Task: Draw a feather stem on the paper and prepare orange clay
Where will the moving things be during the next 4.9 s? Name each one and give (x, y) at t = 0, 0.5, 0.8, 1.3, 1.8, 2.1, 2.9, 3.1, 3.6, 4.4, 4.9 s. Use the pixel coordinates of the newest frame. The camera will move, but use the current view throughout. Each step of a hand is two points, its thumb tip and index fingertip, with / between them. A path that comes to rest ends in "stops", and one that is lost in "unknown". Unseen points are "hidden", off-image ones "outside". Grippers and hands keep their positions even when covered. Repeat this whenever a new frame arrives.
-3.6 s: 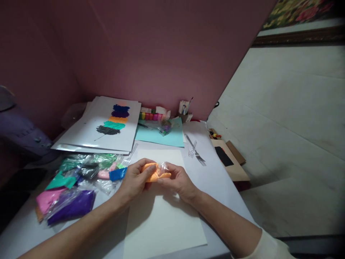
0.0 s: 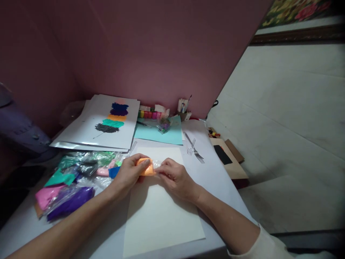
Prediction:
small piece of orange clay: hidden (165, 174) (168, 173) (162, 175) (175, 160) (173, 157) (172, 167) (173, 166) (172, 167) (170, 171) (169, 171)
right hand: (160, 175)/(153, 175) (162, 174)/(161, 176) (165, 172)/(163, 174) (164, 175)/(159, 178) (169, 160)/(169, 161) (171, 160)/(169, 154) (165, 167)/(159, 164) (163, 167)/(158, 164) (169, 174)/(159, 169) (163, 172)/(165, 177) (160, 175)/(157, 175)

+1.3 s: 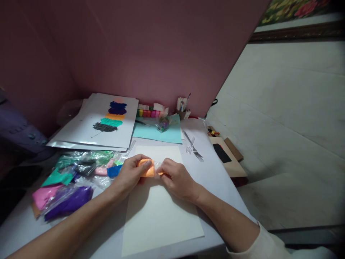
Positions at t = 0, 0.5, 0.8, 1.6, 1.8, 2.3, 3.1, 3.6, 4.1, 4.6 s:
small piece of orange clay: (161, 173) (174, 159) (171, 156) (171, 166) (171, 164) (171, 165) (169, 170) (168, 170) (172, 163) (175, 156)
right hand: (163, 173)/(158, 177) (168, 159)/(168, 159) (170, 159)/(168, 153) (164, 165)/(157, 163) (162, 165)/(157, 162) (167, 173)/(158, 168) (162, 171)/(163, 176) (159, 174)/(156, 174) (171, 154)/(174, 158) (176, 156)/(175, 153)

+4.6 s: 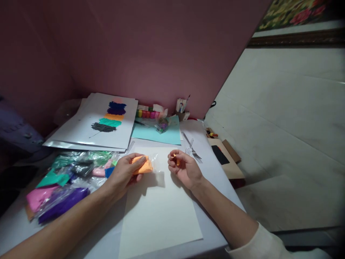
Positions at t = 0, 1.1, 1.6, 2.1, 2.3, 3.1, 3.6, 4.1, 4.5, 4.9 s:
small piece of orange clay: (175, 157) (168, 156) (168, 160) (169, 159) (168, 159) (169, 157) (171, 158) (171, 162) (170, 158) (166, 159)
right hand: (175, 158)/(174, 154) (166, 156)/(165, 158) (167, 156)/(168, 156) (170, 153)/(168, 155) (170, 153)/(166, 153) (172, 152)/(168, 156) (175, 151)/(172, 156) (170, 158)/(172, 154) (173, 151)/(168, 155) (168, 156)/(167, 157)

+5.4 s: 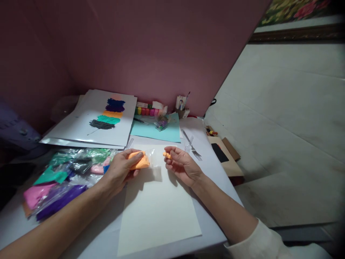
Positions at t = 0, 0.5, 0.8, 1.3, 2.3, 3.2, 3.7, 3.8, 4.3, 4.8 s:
small piece of orange clay: (167, 155) (173, 154) (176, 153) (174, 154) (170, 155) (170, 150) (172, 148) (172, 148) (174, 157) (171, 163)
left hand: (148, 152)/(145, 157) (147, 153)/(144, 157) (148, 153)/(144, 157) (147, 153)/(144, 157) (147, 152)/(144, 157) (147, 152)/(145, 157) (147, 152)/(144, 157) (147, 152)/(143, 157) (149, 155)/(146, 155) (153, 159)/(146, 156)
right hand: (170, 152)/(167, 150) (175, 152)/(171, 153) (177, 150)/(175, 151) (172, 153)/(171, 150) (173, 149)/(163, 155) (173, 151)/(169, 149) (174, 148)/(172, 146) (175, 148)/(172, 147) (173, 150)/(173, 156) (161, 161)/(162, 165)

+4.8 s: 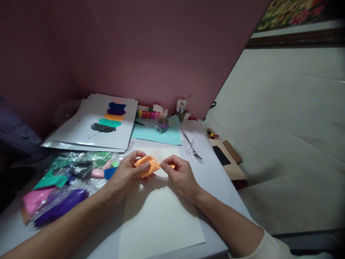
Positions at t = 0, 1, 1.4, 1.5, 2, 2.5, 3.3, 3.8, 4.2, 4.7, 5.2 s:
plastic bag of orange clay: (149, 165) (149, 186) (150, 189) (153, 185) (153, 188) (101, 167) (72, 174) stops
small piece of orange clay: (172, 166) (169, 172) (170, 174) (171, 171) (169, 166) (167, 162) (159, 178) (156, 172) (156, 173) (156, 176) (154, 176)
left hand: (154, 162)/(147, 159) (157, 171)/(154, 176) (158, 174)/(154, 178) (156, 171)/(154, 175) (156, 171)/(154, 176) (114, 152)/(114, 150) (163, 182)/(164, 183) (160, 172)/(161, 176) (159, 169)/(155, 174) (160, 170)/(153, 181) (160, 168)/(157, 179)
right hand: (162, 164)/(163, 169) (157, 174)/(163, 177) (159, 175)/(164, 178) (161, 173)/(165, 177) (160, 173)/(165, 176) (162, 166)/(162, 160) (164, 169)/(162, 188) (165, 164)/(163, 178) (162, 170)/(161, 169) (157, 180)/(162, 177) (154, 183)/(156, 175)

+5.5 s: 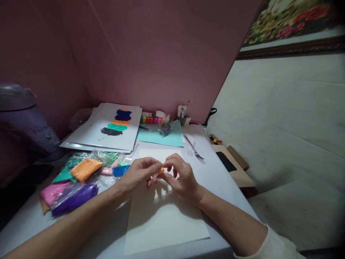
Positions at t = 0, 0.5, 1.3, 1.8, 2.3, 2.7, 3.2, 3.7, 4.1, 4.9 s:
small piece of orange clay: (162, 170) (162, 168) (161, 169) (159, 171) (161, 172) (157, 173) (191, 139) (194, 154) (141, 152) (102, 156)
left hand: (165, 165)/(162, 172) (165, 167)/(161, 175) (163, 165)/(159, 177) (164, 164)/(159, 178) (164, 166)/(159, 178) (163, 165)/(159, 178) (166, 172)/(163, 177) (166, 181)/(161, 185) (170, 212)/(168, 212) (166, 202)/(162, 200)
right hand: (161, 173)/(162, 170) (163, 172)/(164, 168) (161, 173)/(161, 170) (160, 174)/(161, 170) (161, 173)/(160, 170) (159, 176)/(160, 171) (190, 140)/(192, 141) (193, 155)/(194, 157) (142, 154)/(140, 152) (126, 145)/(128, 144)

